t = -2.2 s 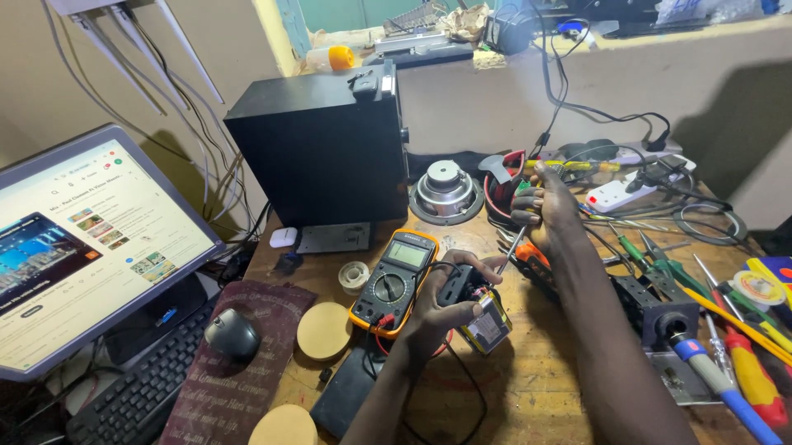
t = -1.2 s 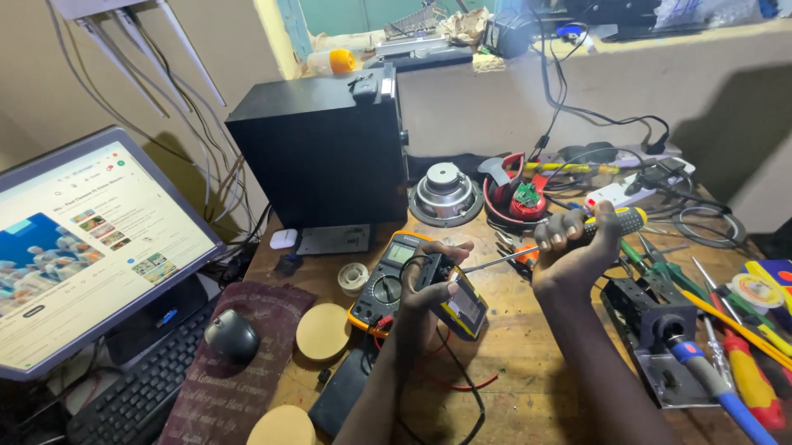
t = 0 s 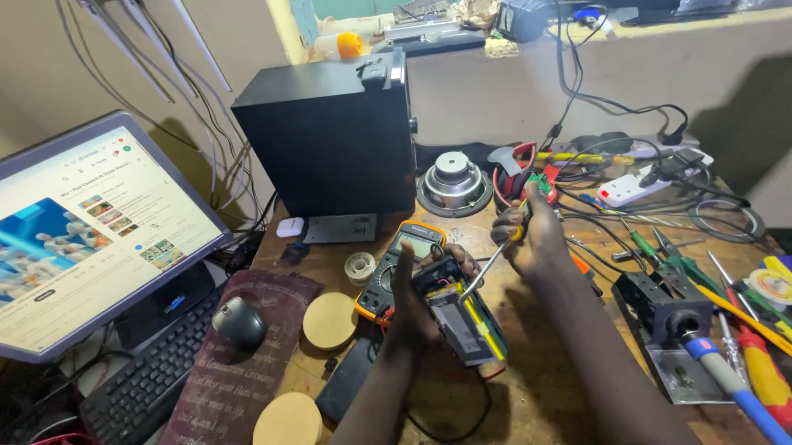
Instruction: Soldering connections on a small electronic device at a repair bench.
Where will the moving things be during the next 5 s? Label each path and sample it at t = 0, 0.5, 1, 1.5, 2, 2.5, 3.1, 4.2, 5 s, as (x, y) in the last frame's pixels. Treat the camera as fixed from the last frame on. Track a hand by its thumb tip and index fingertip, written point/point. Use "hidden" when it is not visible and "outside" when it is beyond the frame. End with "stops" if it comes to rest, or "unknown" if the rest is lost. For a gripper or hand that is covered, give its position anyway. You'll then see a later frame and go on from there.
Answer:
yellow and black screwdriver: (507, 242) (570, 226) (507, 279) (608, 233) (578, 251) (507, 254) (564, 233) hidden (567, 318)
black plastic power bank casing: (450, 292) (452, 307) (442, 281) (441, 279) (438, 276) (468, 310) (464, 305) (430, 283) (444, 293)
yellow-edged lithium battery pack: (464, 326) (448, 322) (462, 318) (465, 313) (466, 314) (454, 344) (456, 336) (466, 318) (496, 344)
left hand: (400, 246)/(459, 256) (381, 244)/(442, 249) (403, 239)/(461, 250) (405, 240)/(455, 250) (398, 240)/(451, 250) (401, 240)/(463, 252) (404, 239)/(467, 252) (393, 238)/(442, 250) (400, 232)/(448, 248)
right hand: (533, 183)/(519, 205) (584, 167)/(593, 175) (484, 276)/(504, 266) (630, 204)/(647, 196) (604, 229)/(615, 219) (529, 199)/(538, 212) (527, 218)/(550, 204) (478, 316)/(467, 295) (486, 314)/(480, 326)

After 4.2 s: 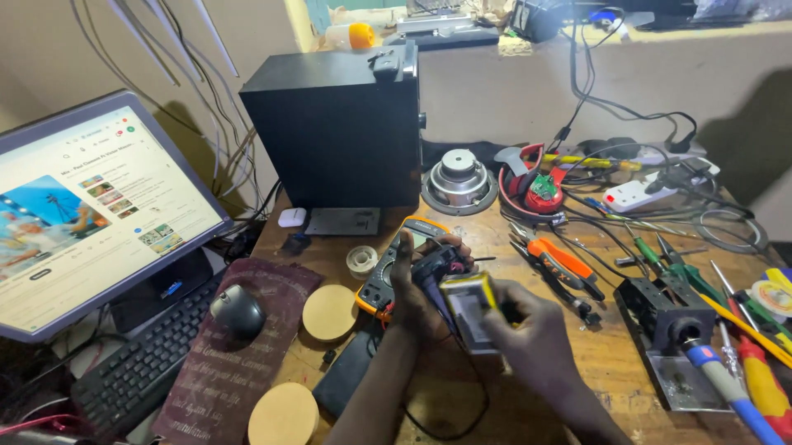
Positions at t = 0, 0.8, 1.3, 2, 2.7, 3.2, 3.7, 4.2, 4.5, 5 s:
black plastic power bank casing: (439, 277) (453, 288) (477, 269) (545, 260) (555, 260) (551, 256) stops
yellow-edged lithium battery pack: (474, 314) (503, 342) (485, 325) (525, 296) (542, 300) (535, 301) (533, 299) (544, 297) (548, 299) (534, 298)
blue-handled soldering iron: (719, 377) (719, 377) (719, 377) (719, 377) (719, 377) (771, 400) (736, 375) (726, 332) (701, 350) (676, 352)
left hand: (405, 230)/(454, 244) (412, 224)/(459, 243) (443, 231)/(452, 233) (542, 301)/(516, 266) (549, 263)/(537, 271) (542, 258)/(536, 258) (540, 273)/(534, 261) (543, 284)/(546, 280) (544, 284)/(542, 282) (547, 264)/(548, 264)
right hand: (487, 312)/(476, 291) (494, 311)/(486, 323) (496, 314)/(496, 308) (547, 332)/(543, 292) (727, 389)/(687, 399) outside outside/(734, 368) (768, 357)/(742, 333) (728, 360)/(705, 342) (690, 351)/(676, 346)

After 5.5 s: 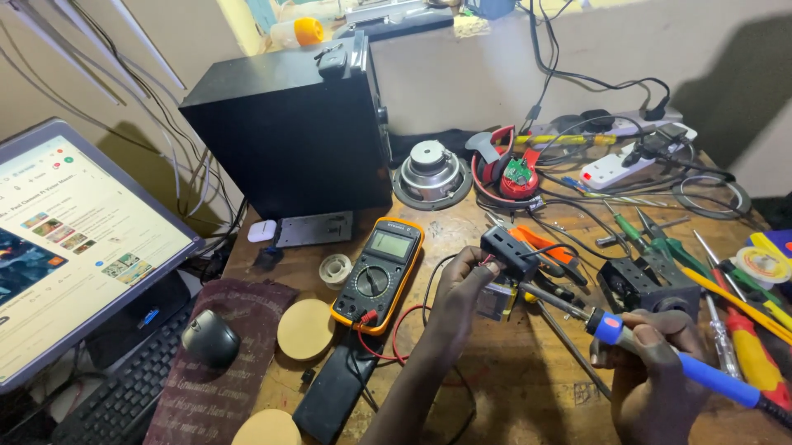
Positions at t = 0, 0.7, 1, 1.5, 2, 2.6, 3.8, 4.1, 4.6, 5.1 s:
black plastic power bank casing: (510, 255) (508, 252) (507, 253) (506, 254) (506, 251) (510, 251) (468, 239) (467, 228) (423, 293) (423, 293)
yellow-edged lithium battery pack: (497, 300) (497, 300) (497, 300) (497, 300) (497, 300) (497, 300) (502, 336) (491, 329) (471, 296) (472, 311)
blue-handled soldering iron: (631, 340) (628, 324) (627, 321) (625, 321) (750, 352) (723, 347) (704, 360) stops
left hand: (497, 262)/(504, 264) (498, 265)/(504, 262) (496, 263)/(507, 260) (493, 262)/(509, 260) (492, 259)/(504, 257) (486, 256)/(504, 258) (446, 230)/(453, 221) (461, 231)/(443, 205) (466, 309)/(462, 273) (455, 314)/(463, 283)
right hand: (642, 332)/(634, 329) (637, 314)/(623, 313) (635, 310)/(622, 312) (630, 312)/(619, 312) (762, 350)/(735, 336) (717, 331)/(712, 333) (505, 324)/(513, 306) (494, 322)/(501, 301) (476, 312)/(483, 279) (484, 317)/(490, 287)

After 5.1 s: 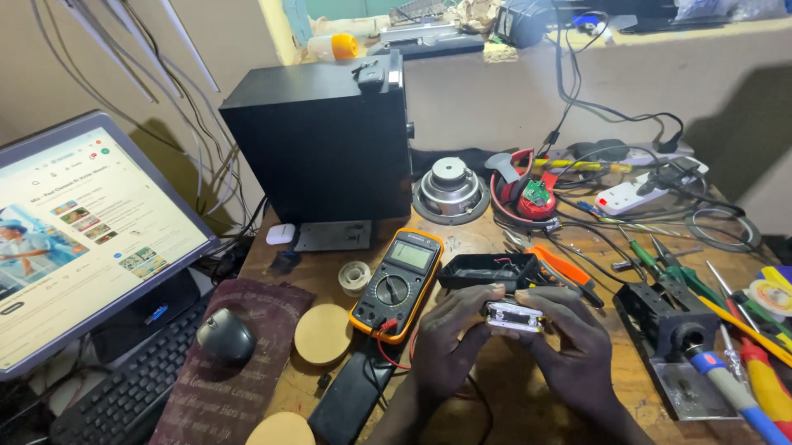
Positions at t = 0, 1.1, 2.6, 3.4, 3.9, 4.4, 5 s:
yellow-edged lithium battery pack: (514, 319) (530, 344) (526, 352) (534, 348) (535, 347) (528, 333) (518, 323)
left hand: (493, 321)/(502, 292) (510, 328)/(520, 304) (491, 332)/(484, 337) (511, 321)/(513, 318) (497, 334)/(499, 299) (509, 326)/(502, 303) (508, 324)/(512, 287)
right hand: (515, 327)/(522, 299) (554, 299)/(513, 289) (543, 313)/(523, 287) (553, 307)/(537, 281) (555, 310)/(542, 281) (552, 306)/(532, 285) (517, 320)/(525, 291)

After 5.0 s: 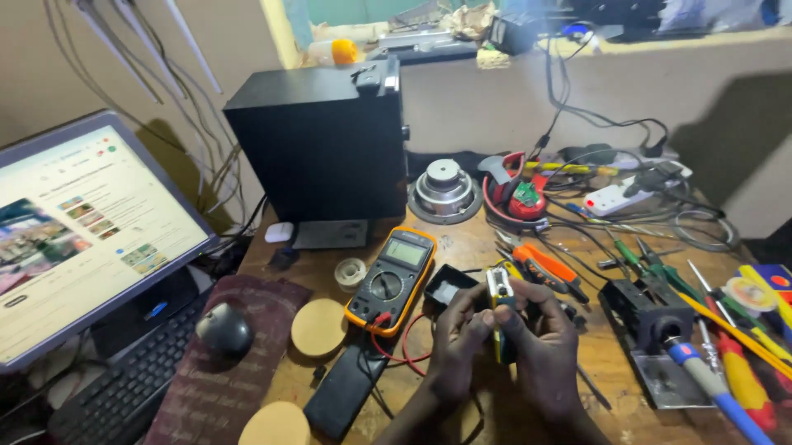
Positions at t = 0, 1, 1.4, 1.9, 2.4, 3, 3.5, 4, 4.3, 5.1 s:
yellow-edged lithium battery pack: (501, 313) (490, 322) (492, 336) (504, 338) (497, 338) (499, 343) (497, 345) (475, 317) stops
left hand: (492, 314)/(497, 281) (453, 292)/(521, 294) (462, 311)/(513, 320) (518, 358)/(518, 337) (512, 353)/(488, 306) (497, 340)/(488, 313) (490, 334)/(490, 316) (467, 314)/(461, 306) (462, 316)/(460, 306) (474, 323)/(469, 304)
right hand: (502, 312)/(511, 286) (503, 315)/(499, 291) (495, 338)/(499, 313) (508, 360)/(496, 319) (507, 368)/(480, 316) (522, 342)/(491, 322) (528, 349)/(496, 323) (508, 323)/(513, 319) (507, 323)/(513, 324) (517, 323)/(513, 315)

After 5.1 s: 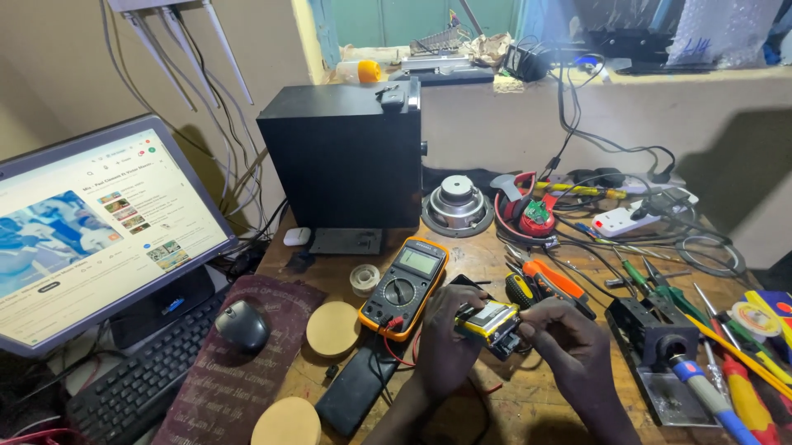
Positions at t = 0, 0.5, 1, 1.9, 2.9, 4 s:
yellow-edged lithium battery pack: (489, 324) (480, 324) (483, 326) (485, 336) (495, 347) (561, 333)
left hand: (484, 325)/(481, 306) (475, 327)/(476, 305) (463, 331)/(482, 311) (469, 349)/(489, 322) (480, 357)/(494, 333) (567, 338)/(571, 321)
right hand: (525, 327)/(522, 320) (513, 328)/(517, 335) (512, 333)/(515, 337) (503, 352)/(500, 343) (511, 357)/(522, 357) (581, 351)/(579, 320)

